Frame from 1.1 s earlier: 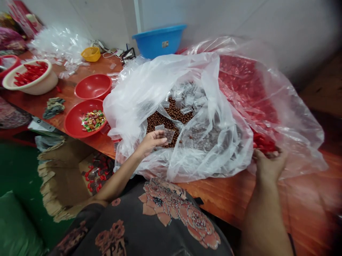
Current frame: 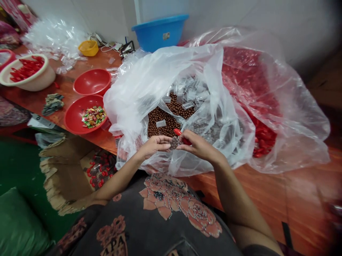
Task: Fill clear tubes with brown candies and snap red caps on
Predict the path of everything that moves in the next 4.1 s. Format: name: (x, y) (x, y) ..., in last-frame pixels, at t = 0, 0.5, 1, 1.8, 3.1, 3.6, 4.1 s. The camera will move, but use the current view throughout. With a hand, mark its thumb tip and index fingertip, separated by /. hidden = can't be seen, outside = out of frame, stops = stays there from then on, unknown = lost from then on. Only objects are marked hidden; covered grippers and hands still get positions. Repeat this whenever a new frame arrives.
clear plastic tube: (174, 142) (170, 140) (161, 132) (171, 137) (177, 140) (177, 141) (172, 146)
red plastic cap: (178, 133) (173, 130) (177, 122) (180, 130) (181, 135) (179, 135) (174, 139)
left hand: (172, 147)/(174, 141) (167, 143)/(169, 137) (160, 136)/(160, 129) (172, 142)/(173, 133) (177, 145)/(178, 136) (177, 141)/(177, 135) (170, 131)/(179, 131)
right hand: (177, 147)/(180, 143) (174, 144)/(176, 140) (178, 129)/(179, 124) (180, 129)/(188, 128) (186, 139)/(184, 135) (173, 149)/(179, 134) (172, 153)/(176, 136)

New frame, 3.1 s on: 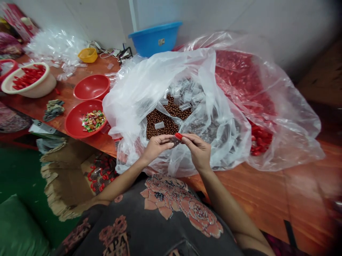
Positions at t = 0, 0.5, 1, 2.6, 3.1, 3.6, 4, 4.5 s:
clear plastic tube: (174, 141) (174, 142) (170, 147) hidden (114, 144) stops
red plastic cap: (178, 136) (177, 136) (172, 140) hidden (116, 139) stops
clear plastic tube: (159, 125) (159, 125) (159, 125) (159, 125) (161, 125) (160, 132) (169, 126) (173, 128)
left hand: (175, 145)/(176, 136) (175, 142)/(174, 136) (168, 133)/(176, 132) (113, 139)/(116, 138) (160, 125)/(161, 124) (160, 133)/(159, 134) (170, 128)/(168, 128) (173, 131)/(173, 126)
right hand: (183, 139)/(181, 136) (172, 150)/(177, 134) (170, 154)/(173, 137) (256, 141)/(258, 131) (245, 139)/(243, 141) (282, 149)/(287, 150) (261, 156)/(271, 156) (229, 148)/(232, 140)

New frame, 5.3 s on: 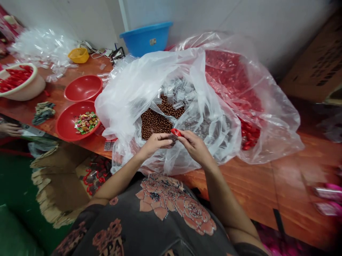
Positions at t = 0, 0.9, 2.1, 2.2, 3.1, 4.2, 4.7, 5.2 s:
clear plastic tube: (172, 139) (168, 137) (165, 133) (160, 132) (161, 131) (167, 139) (163, 142) (169, 143)
red plastic cap: (176, 132) (175, 129) (174, 126) (177, 125) (184, 128) (171, 132) (167, 134) (170, 135)
left hand: (173, 142)/(177, 136) (170, 144)/(174, 133) (164, 137)/(167, 130) (160, 135)/(163, 130) (160, 135)/(161, 130) (162, 128)/(169, 129) (161, 127)/(173, 126) (161, 122)/(173, 141)
right hand: (179, 137)/(173, 132) (180, 133)/(173, 124) (179, 129)/(172, 124) (181, 128)/(176, 123) (187, 132)/(184, 125) (165, 146)/(170, 129) (172, 147)/(178, 129) (163, 152)/(168, 129)

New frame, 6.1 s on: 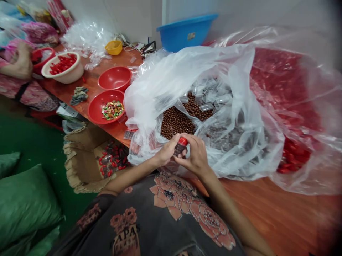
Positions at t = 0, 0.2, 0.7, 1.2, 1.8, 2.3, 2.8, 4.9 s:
clear plastic tube: (180, 148) (179, 149) (152, 140) (131, 139) hidden hidden hidden hidden
red plastic cap: (183, 142) (181, 143) (153, 133) (133, 135) hidden hidden hidden hidden
white plastic bag of brown candies and tubes: (199, 117) (199, 117) (199, 117) (199, 117) (199, 117) (202, 116) (197, 112) (193, 129)
left hand: (180, 132)/(188, 147) (177, 133)/(183, 150) (146, 131)/(157, 132) (135, 139)/(133, 132) (177, 116)/(182, 115) (168, 111)/(173, 100) unknown
right hand: (176, 154)/(183, 136) (173, 154)/(181, 138) (171, 157)/(176, 137) (177, 154)/(173, 143) (199, 141)/(195, 136) (185, 166)/(179, 145) (218, 140)/(212, 138) (242, 177)/(221, 155)

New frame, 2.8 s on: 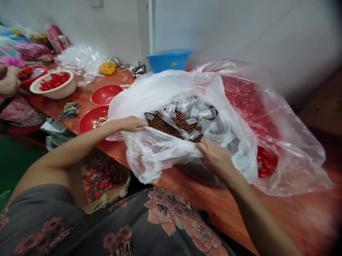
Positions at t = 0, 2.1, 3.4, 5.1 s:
white plastic bag of brown candies and tubes: (183, 127) (184, 141) (181, 140) (185, 134)
right hand: (203, 151)/(199, 149) (228, 185)/(207, 165) (171, 174)/(167, 161) unknown

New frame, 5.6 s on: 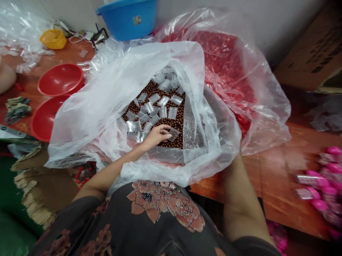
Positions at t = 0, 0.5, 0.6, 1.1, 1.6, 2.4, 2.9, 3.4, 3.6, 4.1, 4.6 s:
clear plastic tube: (173, 134) (170, 135) (172, 137) (170, 142) (167, 141) (168, 144) (166, 145) (166, 147) (164, 147) (164, 153) (160, 153)
red plastic cap: hidden (271, 132) (259, 137) (177, 138) (172, 137) (175, 143) (172, 143) (171, 145) (169, 145) stops
left hand: (171, 136)/(171, 129) (169, 141)/(171, 133) (170, 143)/(173, 134) (168, 146)/(171, 139) (167, 145)/(169, 137) (167, 147)/(171, 140) (166, 148)/(171, 142) (167, 150)/(172, 143) (167, 150)/(171, 142) (163, 137)/(174, 140) (162, 137)/(172, 136)

